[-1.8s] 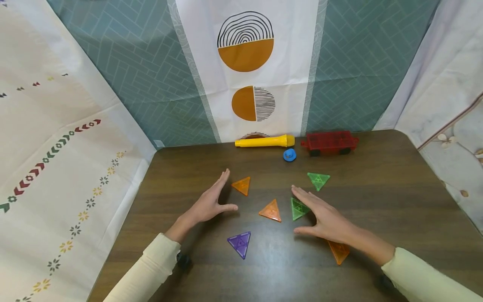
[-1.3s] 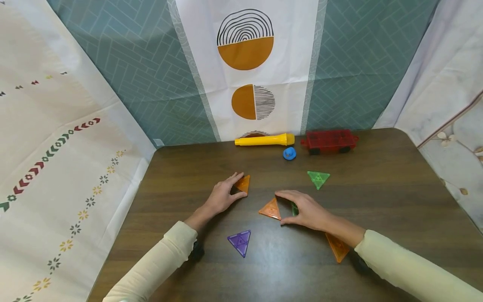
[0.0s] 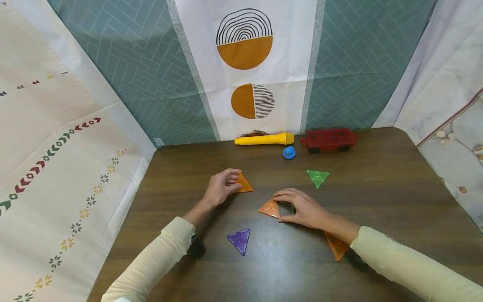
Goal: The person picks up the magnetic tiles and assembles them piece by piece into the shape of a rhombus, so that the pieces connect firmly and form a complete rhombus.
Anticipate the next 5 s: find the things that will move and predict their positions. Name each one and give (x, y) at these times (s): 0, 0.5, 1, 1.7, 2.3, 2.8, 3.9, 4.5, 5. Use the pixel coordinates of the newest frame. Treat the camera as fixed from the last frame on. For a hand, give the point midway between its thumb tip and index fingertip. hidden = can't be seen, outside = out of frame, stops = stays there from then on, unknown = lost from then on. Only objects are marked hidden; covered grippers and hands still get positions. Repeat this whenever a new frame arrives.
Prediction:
orange triangular magnetic tile: (244, 184) (247, 180) (259, 188) (264, 197) stops
left hand: (239, 179) (242, 175) (253, 185) (260, 194) (262, 197) (262, 197) (243, 222) (245, 243) (245, 245)

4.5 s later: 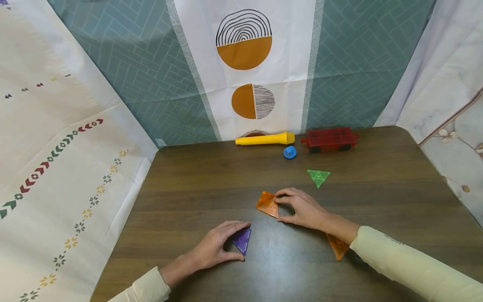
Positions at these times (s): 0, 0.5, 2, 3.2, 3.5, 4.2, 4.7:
purple triangular magnetic tile: (242, 240) (242, 241) (249, 227) (270, 213) (269, 213) (266, 211) (265, 211)
left hand: (245, 242) (246, 244) (243, 223) (264, 211) (264, 210) (256, 201) (260, 204)

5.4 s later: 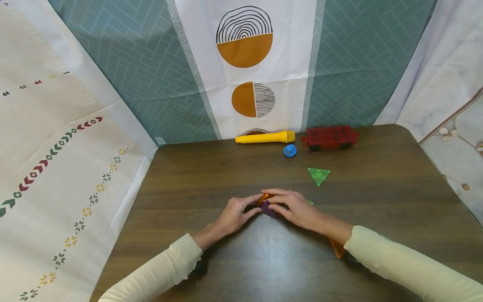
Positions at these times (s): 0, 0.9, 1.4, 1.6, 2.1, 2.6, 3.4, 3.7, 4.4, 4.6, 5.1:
left hand: (261, 204) (261, 204) (262, 204) (262, 204) (261, 204) (259, 191) (296, 204) (302, 213) (305, 223) unknown
right hand: (265, 206) (266, 204) (267, 205) (267, 206) (271, 205) (296, 186) (318, 175) stops

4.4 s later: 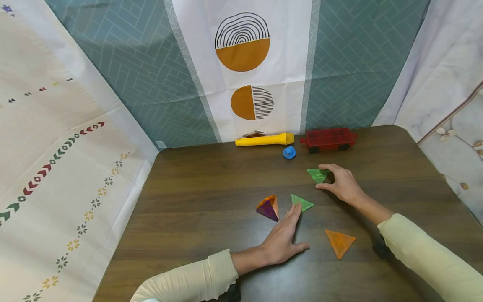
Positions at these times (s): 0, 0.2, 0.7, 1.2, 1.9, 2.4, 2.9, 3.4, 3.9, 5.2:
green triangular magnetic tile: (318, 175) (318, 176) (320, 177) (318, 178) (312, 180) (306, 184) (302, 191) stops
right hand: (316, 176) (315, 177) (315, 179) (314, 175) (310, 178) (306, 184) (304, 192) (303, 196) (300, 194) unknown

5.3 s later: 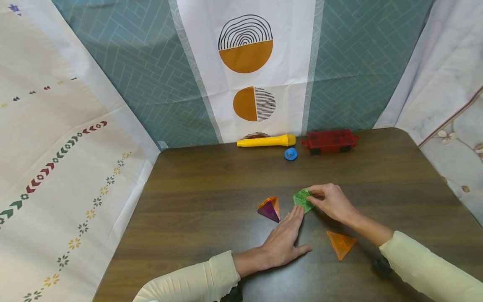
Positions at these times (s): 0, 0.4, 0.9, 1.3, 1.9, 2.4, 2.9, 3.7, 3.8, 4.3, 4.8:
orange triangular magnetic tile: (341, 243) (341, 243) (341, 243) (341, 243) (340, 242) (341, 239) (339, 235) (332, 232) (330, 232) (323, 221) (313, 215)
right hand: (304, 195) (306, 196) (320, 209) (331, 234) (331, 245) (331, 238) (331, 234) (334, 229) (333, 228) (326, 218) (314, 213)

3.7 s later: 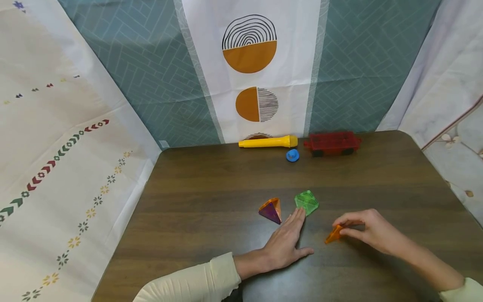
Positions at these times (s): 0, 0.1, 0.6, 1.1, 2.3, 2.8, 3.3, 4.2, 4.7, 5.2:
orange triangular magnetic tile: (334, 234) (333, 234) (326, 223) (315, 217) (311, 212) (312, 212) (310, 211) stops
right hand: (336, 231) (335, 230) (329, 220) (317, 215) (311, 200) (307, 197) (304, 201) stops

